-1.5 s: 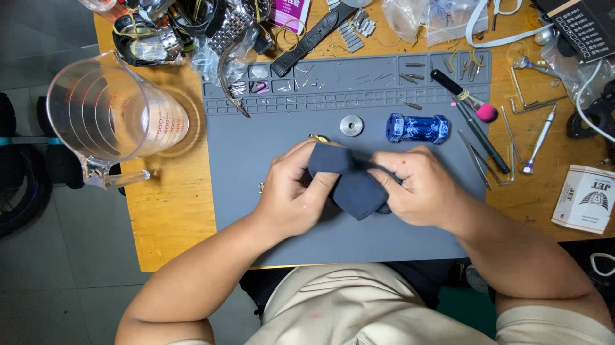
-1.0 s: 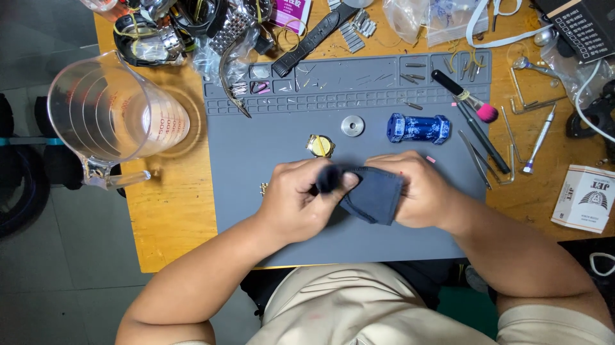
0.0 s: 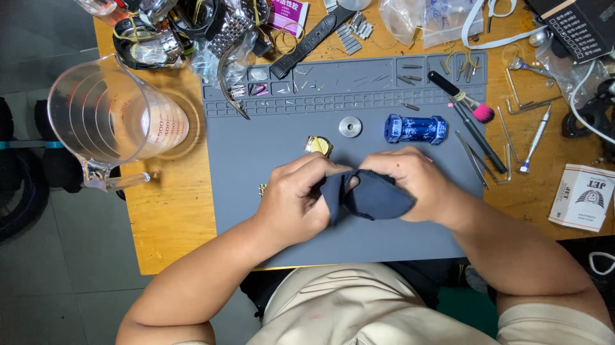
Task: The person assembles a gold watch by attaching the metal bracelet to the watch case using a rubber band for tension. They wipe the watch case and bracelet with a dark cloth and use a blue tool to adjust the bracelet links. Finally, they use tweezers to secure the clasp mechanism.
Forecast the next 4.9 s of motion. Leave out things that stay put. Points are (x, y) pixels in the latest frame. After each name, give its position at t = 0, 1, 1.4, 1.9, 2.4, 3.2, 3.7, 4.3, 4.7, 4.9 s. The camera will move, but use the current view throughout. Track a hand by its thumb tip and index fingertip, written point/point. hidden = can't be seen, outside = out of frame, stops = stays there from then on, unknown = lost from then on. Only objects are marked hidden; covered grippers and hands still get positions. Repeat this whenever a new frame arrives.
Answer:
dark blue cloth: (369, 196) (350, 173) (352, 182) (355, 182) (344, 170) (347, 170) (325, 169) (329, 162) (348, 128) (342, 128)
gold bracelet half: hidden hidden hidden hidden hidden hidden hidden (349, 182) (344, 165) (351, 155)
left hand: (344, 172)/(346, 181) (331, 149)/(328, 144) (339, 159)/(337, 152) (342, 162)/(346, 160) (333, 149)/(334, 166) (331, 150)/(328, 166) (300, 140)/(314, 160) (314, 141)/(332, 157) (313, 144)/(340, 139) (317, 155)/(344, 148)
right hand: (362, 183)/(363, 187) (373, 166)/(391, 190) (362, 177)/(362, 194) (366, 171)/(360, 187) (372, 168)/(367, 189) (365, 165)/(379, 192) (356, 186)/(374, 209) (360, 168)/(356, 166) (408, 143)/(415, 134) (353, 180)/(371, 149)

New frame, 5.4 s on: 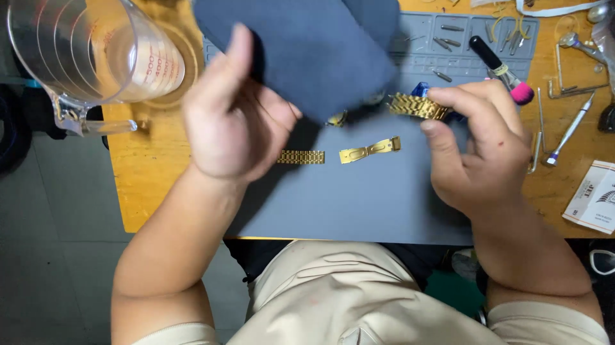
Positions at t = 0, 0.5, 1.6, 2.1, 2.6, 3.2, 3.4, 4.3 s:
dark blue cloth: (307, 50) hidden outside stops
gold bracelet half: (419, 106) (404, 115) (413, 110) (403, 109) (386, 109) (408, 113) (403, 115) (374, 101)
gold watch case with yellow rubber band: (335, 119) (335, 119) (358, 66) (361, 80) (364, 85) (363, 98) (361, 105) (357, 115)
left hand: (246, 41)/(296, 39) (271, 120)/(269, 102) (363, 83)/(365, 75) (373, 93)/(379, 84) (373, 88)/(379, 85) (367, 91)/(369, 114) (367, 95)/(370, 118) (366, 127)/(361, 118)
right hand: (430, 117)/(435, 91) (420, 120)/(423, 94) (404, 122)/(402, 102) (400, 107)/(396, 99) (386, 110)/(389, 101) (389, 115)/(390, 105) (389, 114)/(386, 106) (410, 86)/(418, 66)

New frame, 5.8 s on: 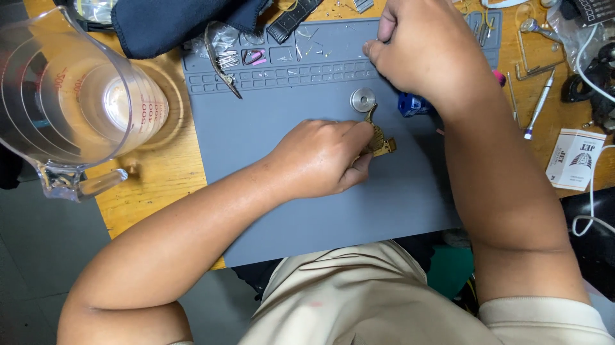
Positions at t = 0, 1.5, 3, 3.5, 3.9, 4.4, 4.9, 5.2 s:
gold bracelet half: (375, 132) (387, 100) (380, 116) stops
left hand: (360, 156)/(352, 151) (361, 120)/(353, 130) (370, 120)/(365, 120) (366, 116)/(367, 120) (371, 120)/(364, 120) stops
right hand: (372, 47)/(390, 47) (385, 132)/(382, 133) (374, 133)/(375, 104) (373, 135)/(378, 102) (373, 133)/(375, 100) (374, 134)/(374, 102) stops

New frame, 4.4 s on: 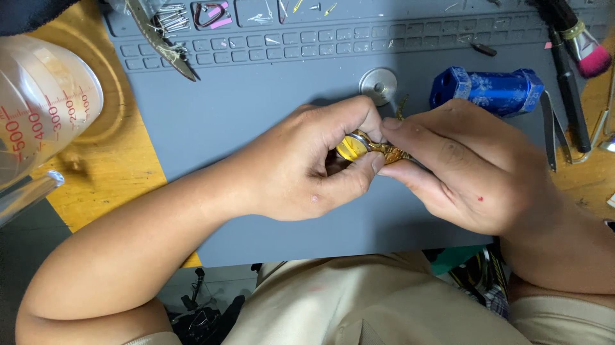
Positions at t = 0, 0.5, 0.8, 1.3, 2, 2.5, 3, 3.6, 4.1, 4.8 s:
gold bracelet half: (396, 152) (391, 156) (392, 155) (391, 156) (392, 156) (419, 138) (418, 137) (420, 144) (418, 145) (418, 159)
gold watch case with yellow rubber band: (354, 147) (354, 151) (355, 150) (354, 147) (358, 146) (381, 140) (383, 139) (388, 149) (387, 150) (379, 149)
left hand: (381, 160)/(369, 159) (383, 167)/(368, 162) (383, 164)/(366, 160) (378, 161)/(362, 162) (368, 160)/(362, 165) (392, 170)/(399, 114) (395, 169)/(400, 128) (404, 181)/(402, 139) (401, 185)/(415, 131) (388, 176)/(399, 137)
right hand: (383, 167)/(389, 126) (383, 172)/(392, 131) (386, 168)/(386, 133) (387, 168)/(384, 132) (391, 168)/(387, 136) (407, 152)/(413, 112) (413, 146)/(411, 112) (416, 140)/(418, 124) (415, 144)/(419, 128) (407, 174)/(418, 135)

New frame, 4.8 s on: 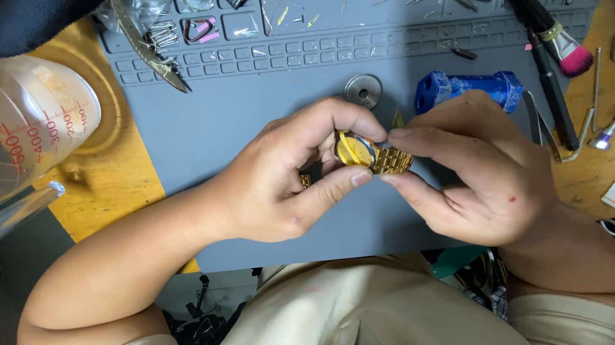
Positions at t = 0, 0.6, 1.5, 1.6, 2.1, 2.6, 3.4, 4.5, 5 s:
gold bracelet half: (394, 159) (381, 169) (378, 166) (379, 169) (386, 138) (384, 138) (394, 123) (374, 101) (364, 101)
gold watch case with yellow rubber band: (356, 150) (348, 159) (346, 157) (347, 158) (345, 161) (345, 160) (347, 149) (351, 100) (351, 102)
blue hexagonal tool: (468, 93) (468, 93) (468, 93) (468, 93) (468, 93) (468, 93) (457, 94) (435, 109) (417, 105)
left hand: (365, 176)/(374, 139) (358, 175)/(368, 171) (356, 175)/(364, 170) (355, 176)/(363, 171) (354, 178)/(362, 176) (355, 179)/(362, 176) (352, 146)/(357, 142) (361, 103)/(360, 84) (362, 104)/(361, 91)
right hand: (387, 175)/(395, 136) (375, 177)/(378, 149) (376, 176)/(376, 152) (378, 175)/(377, 153) (374, 170)/(377, 156) (376, 171)/(376, 157) (429, 121)/(474, 76) (422, 128)/(444, 81) (416, 124)/(424, 70)

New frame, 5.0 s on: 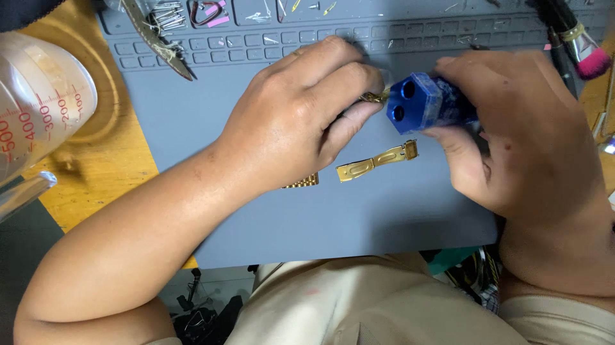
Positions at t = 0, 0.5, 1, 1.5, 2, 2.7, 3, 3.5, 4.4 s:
gold bracelet half: (381, 96) (369, 98) (361, 99) (400, 78) (385, 59) (381, 125) (409, 176) (413, 183) (409, 177)
gold watch case with yellow rubber band: (367, 97) (360, 97) (353, 98) (354, 98) (341, 92) (358, 138) (381, 167) (383, 169) (377, 166)
blue hexagonal tool: (432, 103) (418, 101) (413, 103) (409, 103) (501, 79) (463, 98) (483, 98) stops
left hand: (379, 99)/(378, 85) (370, 100)/(366, 84) (363, 100)/(348, 96) (361, 100)/(352, 94) (364, 107)/(362, 91) (356, 120)/(375, 129) (386, 184)/(403, 170) (397, 192)/(403, 184) (390, 183)/(397, 175)
right hand: (429, 122)/(442, 67) (418, 113)/(433, 63) (417, 121)/(433, 64) (415, 122)/(432, 67) (483, 108)/(525, 31) (457, 126)/(476, 77) (430, 167)/(473, 83) (424, 189)/(419, 159) (419, 183)/(413, 155)

